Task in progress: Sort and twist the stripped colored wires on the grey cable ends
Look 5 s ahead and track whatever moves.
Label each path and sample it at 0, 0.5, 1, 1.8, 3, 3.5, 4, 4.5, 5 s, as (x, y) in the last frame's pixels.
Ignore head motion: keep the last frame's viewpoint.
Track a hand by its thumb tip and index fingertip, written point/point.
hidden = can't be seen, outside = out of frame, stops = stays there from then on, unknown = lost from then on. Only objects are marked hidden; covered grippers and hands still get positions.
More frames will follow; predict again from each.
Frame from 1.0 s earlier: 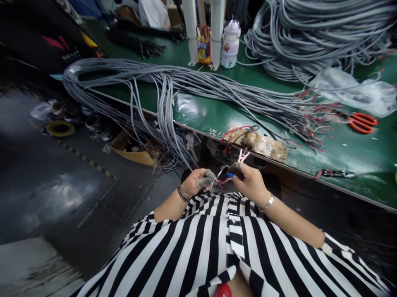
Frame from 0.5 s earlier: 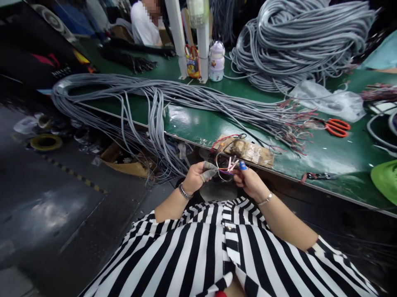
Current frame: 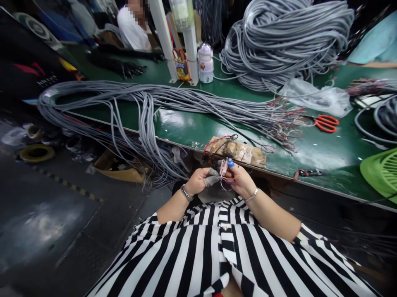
grey cable with stripped colored wires: (218, 177) (219, 182) (211, 196) (211, 189) (218, 176) (219, 175) (189, 175) (197, 187) (203, 179)
left hand: (220, 179)/(217, 180) (219, 186)/(218, 186) (210, 199)/(209, 197) (211, 195)/(213, 198) (214, 178)/(215, 176) (217, 178)/(214, 179) (189, 180)/(196, 184) (196, 195)/(202, 198) (202, 186)/(203, 183)
right hand: (228, 160)/(226, 170) (233, 159)/(225, 168) (232, 161)/(227, 171) (214, 190)/(214, 190) (226, 161)/(225, 169) (228, 161)/(227, 171) (219, 178)/(215, 185) (200, 191)/(197, 191) (241, 170)/(239, 181)

